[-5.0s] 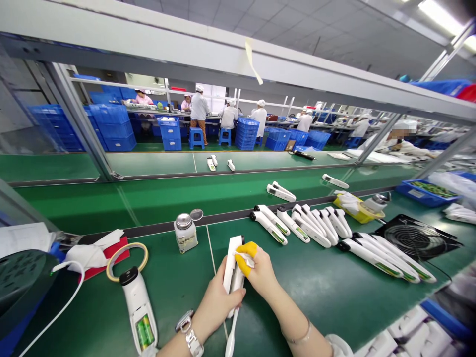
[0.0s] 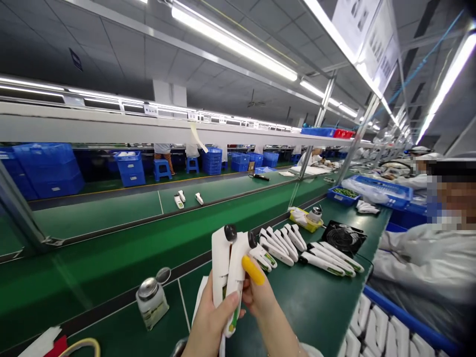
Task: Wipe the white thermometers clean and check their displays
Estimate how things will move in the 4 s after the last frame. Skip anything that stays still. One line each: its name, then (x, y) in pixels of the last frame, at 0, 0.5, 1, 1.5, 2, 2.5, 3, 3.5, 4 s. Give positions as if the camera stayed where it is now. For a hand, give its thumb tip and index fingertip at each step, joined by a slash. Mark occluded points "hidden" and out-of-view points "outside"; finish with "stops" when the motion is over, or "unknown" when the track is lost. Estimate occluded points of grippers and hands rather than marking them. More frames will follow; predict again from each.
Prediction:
pair of white thermometers: (230, 270) (224, 254) (228, 252) (225, 250) (224, 250) (222, 248) (223, 248) stops
left hand: (235, 285)/(228, 267) (236, 261)/(225, 250) (235, 266)/(215, 242) (231, 265)/(207, 245) (230, 261)/(205, 244) (226, 259)/(202, 242) (223, 262)/(204, 239) (219, 266)/(209, 237) (218, 266)/(210, 238)

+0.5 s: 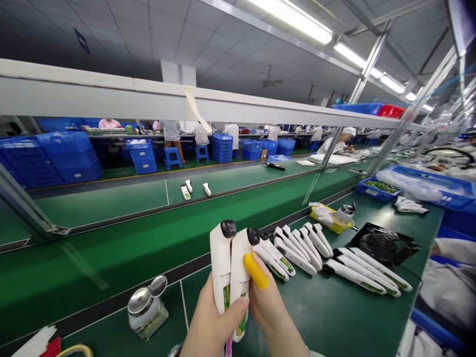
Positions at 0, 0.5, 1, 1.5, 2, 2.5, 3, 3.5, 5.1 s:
pair of white thermometers: (231, 273) (238, 266) (233, 263) (232, 262) (229, 261) (231, 260) (233, 261) (236, 261) hidden
left hand: (248, 287)/(234, 262) (247, 290)/(221, 249) (240, 283)/(212, 251) (240, 278)/(209, 249) (235, 276)/(206, 247) (231, 278)/(207, 245) (226, 280)/(213, 245) (224, 280)/(215, 246) unknown
right hand: (244, 254)/(235, 243) (253, 249)/(227, 248) (243, 262)/(247, 246) (235, 266)/(233, 264) (236, 266)/(236, 264) (236, 265)/(233, 262) (237, 267)/(235, 264) (239, 266)/(238, 265) (217, 264)/(216, 249)

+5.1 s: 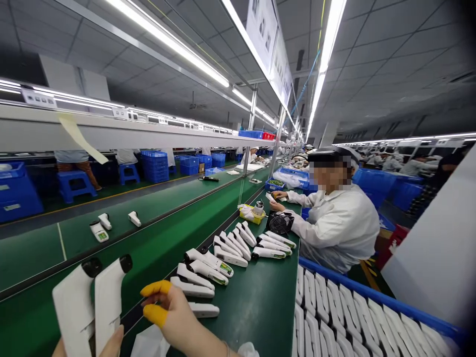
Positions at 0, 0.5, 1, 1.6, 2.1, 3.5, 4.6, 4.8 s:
pair of white thermometers: hidden (139, 301) (147, 311) (156, 305) (156, 305) (154, 315) (146, 322) (140, 329)
right hand: (140, 311)/(140, 292) (150, 303)/(140, 284) (163, 288)/(155, 280) (169, 279)/(167, 265) (173, 277)/(169, 267) (175, 276)/(180, 250) (154, 300)/(163, 263) (151, 314)/(162, 269)

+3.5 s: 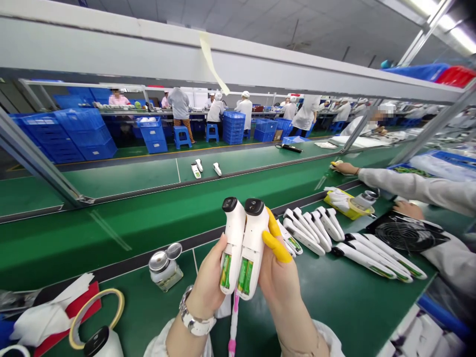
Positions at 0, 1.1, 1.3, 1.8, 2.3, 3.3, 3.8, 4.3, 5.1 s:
pair of white thermometers: (242, 248) (241, 251) (238, 253) (251, 263) (252, 265) (236, 256) (217, 247) (200, 241) (201, 242)
white wiping cloth: (224, 307) (224, 307) (224, 307) (224, 307) (224, 307) (224, 307) (224, 307) (208, 305) (195, 341)
left hand: (228, 234)/(243, 233) (241, 257)/(254, 248) (243, 269)/(252, 244) (253, 292)/(256, 275) (256, 291)/(260, 272) (225, 259)/(249, 236) (205, 259)/(233, 227) (191, 251)/(213, 222) (190, 254)/(214, 220)
right hand: (267, 229)/(270, 208) (252, 239)/(257, 212) (252, 249)/(258, 217) (257, 247)/(263, 217) (288, 224)/(261, 225) (248, 233)/(259, 205) (242, 240)/(236, 229) (236, 307)/(228, 314) (231, 327)/(223, 332)

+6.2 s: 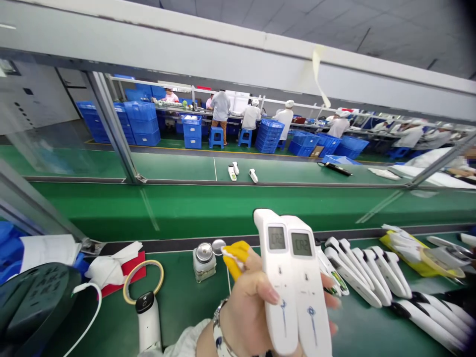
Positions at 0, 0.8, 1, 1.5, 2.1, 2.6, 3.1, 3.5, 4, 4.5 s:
pair of white thermometers: (293, 283) (252, 251) (246, 245) (243, 244) (251, 249) (256, 251) (276, 256) (281, 260) (272, 262) (254, 252)
white wiping cloth: (231, 255) (305, 258) (294, 268) (257, 303) (263, 305) (284, 299) (296, 287) (301, 282) (320, 287) (311, 289)
left hand: (279, 299)/(329, 274) (241, 263)/(274, 230) (236, 255)/(263, 223) (236, 254)/(254, 223) (243, 255)/(264, 229) (246, 261)/(273, 232) (268, 290)/(306, 250) (279, 299)/(304, 253) (261, 291)/(295, 246) (239, 267)/(262, 223)
right hand: (317, 306)/(284, 270) (304, 258)/(294, 251) unknown

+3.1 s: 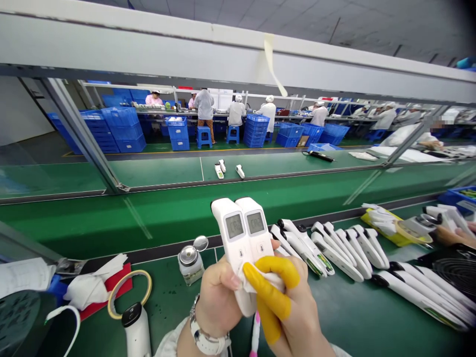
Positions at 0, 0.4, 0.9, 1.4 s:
pair of white thermometers: (246, 250) (253, 253) (242, 256) (225, 249)
white wiping cloth: (260, 278) (265, 272) (279, 274) (274, 277)
left hand: (239, 285)/(274, 239) (251, 292)/(274, 243) (231, 287)/(264, 237) (209, 267)/(233, 218)
right hand: (266, 294)/(245, 272) (271, 287)/(249, 269) (285, 283)/(270, 276) (279, 286)/(256, 280)

